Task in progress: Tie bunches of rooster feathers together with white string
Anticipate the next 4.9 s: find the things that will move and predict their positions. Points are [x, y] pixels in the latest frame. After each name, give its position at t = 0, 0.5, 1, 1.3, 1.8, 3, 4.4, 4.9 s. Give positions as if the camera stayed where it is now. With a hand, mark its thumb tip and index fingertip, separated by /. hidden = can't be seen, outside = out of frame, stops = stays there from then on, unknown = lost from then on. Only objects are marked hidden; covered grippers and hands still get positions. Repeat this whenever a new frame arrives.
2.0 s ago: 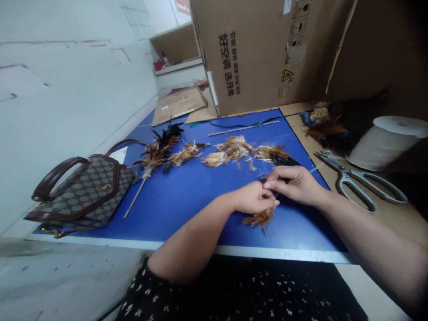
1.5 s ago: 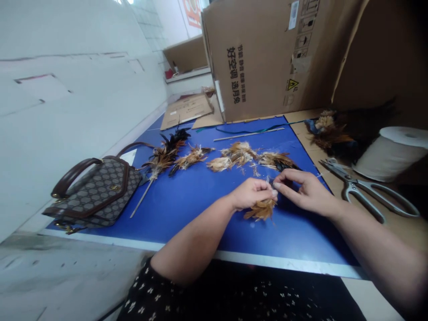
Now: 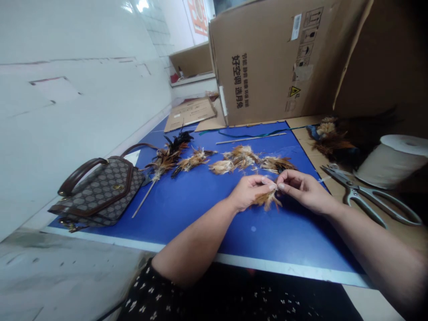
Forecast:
small brown feather bunch: [270, 197] [267, 193] [268, 194] [269, 194] [267, 191] [262, 191] [270, 205] [271, 198]
left hand: [278, 187]/[274, 189] [275, 180]/[275, 179] [274, 182]/[276, 177] [273, 181]/[276, 177] [273, 181]/[275, 177] [271, 178]/[267, 181] [274, 178]/[277, 190] [279, 192]/[278, 189]
right hand: [277, 186]/[280, 188] [276, 183]/[277, 185] [277, 183]/[275, 182] [279, 186]/[275, 183] [283, 184]/[282, 185] [288, 189]/[289, 194] [280, 187]/[283, 194] [284, 181]/[286, 185]

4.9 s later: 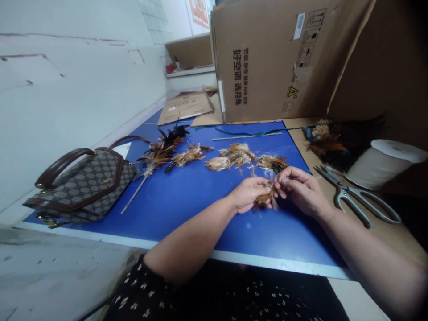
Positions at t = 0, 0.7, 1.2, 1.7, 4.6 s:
small brown feather bunch: [267, 196] [267, 189] [264, 187] [265, 188] [254, 181]
large metal scissors: [348, 191] [348, 191] [348, 191] [348, 191] [321, 251]
white string: [313, 179] [313, 179] [314, 179] hidden [313, 191]
left hand: [276, 190]/[274, 188] [270, 188]/[265, 188] [268, 178]/[258, 180] [270, 179]/[267, 178] [259, 166]/[255, 169]
right hand: [281, 179]/[283, 184] [272, 183]/[273, 186] [276, 179]/[279, 184] [276, 179]/[276, 182] [333, 275]/[303, 266]

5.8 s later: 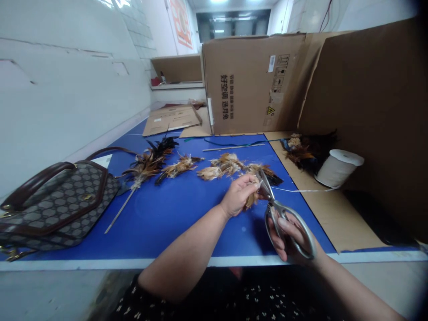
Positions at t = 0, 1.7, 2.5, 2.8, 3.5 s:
small brown feather bunch: [252, 194] [237, 178] [241, 183] [247, 184] [222, 170]
large metal scissors: [278, 212] [326, 226] [329, 197] [332, 196] [332, 196]
white string: [294, 191] [292, 187] [292, 187] [292, 187] [306, 179]
left hand: [261, 184]/[257, 187] [240, 169]/[236, 174] [247, 173]/[243, 177] [251, 176]/[248, 180] [224, 158]/[223, 163]
right hand: [276, 218]/[270, 225] [326, 230]/[340, 235] [329, 200]/[340, 206] [281, 192]/[277, 184] [269, 170]/[265, 176]

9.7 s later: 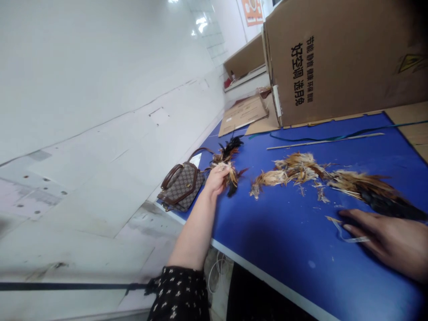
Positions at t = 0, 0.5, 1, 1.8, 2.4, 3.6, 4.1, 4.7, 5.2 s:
brown and black feather bunch: [231, 177] [249, 184] [318, 209] [252, 183] [245, 183] [241, 175] [241, 176] [234, 177] [237, 179]
left hand: [234, 167]/[231, 168] [255, 174]/[250, 177] [329, 201]/[320, 202] [259, 183]/[259, 185] [249, 183]/[253, 183] [249, 180]/[242, 167] [250, 183]/[247, 166] [250, 169]/[251, 172] [279, 201]/[276, 203]

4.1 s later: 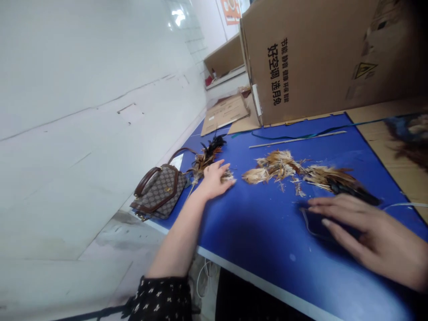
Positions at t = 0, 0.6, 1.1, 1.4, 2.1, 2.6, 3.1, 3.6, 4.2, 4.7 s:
cream and tan feather bunch: [256, 176] [256, 176] [256, 176] [259, 175] [299, 200] [319, 210] [309, 213] [314, 214] [317, 211] [317, 211]
left hand: [235, 183]/[231, 166] [234, 168]/[235, 171] [263, 199]/[259, 201] [260, 181]/[258, 173] [302, 195]/[300, 198] [316, 207]/[311, 211] [304, 200]/[308, 200] [293, 194]/[291, 198] [303, 205]/[304, 204] [304, 202]/[306, 204]
right hand: [326, 227]/[306, 212] [328, 211]/[321, 200] [330, 208]/[321, 203] [329, 206]/[323, 203] [317, 206]/[314, 210] [318, 202]/[313, 210] [302, 213]/[301, 223] [304, 212]/[300, 213] [303, 208]/[306, 216] [304, 207]/[305, 217]

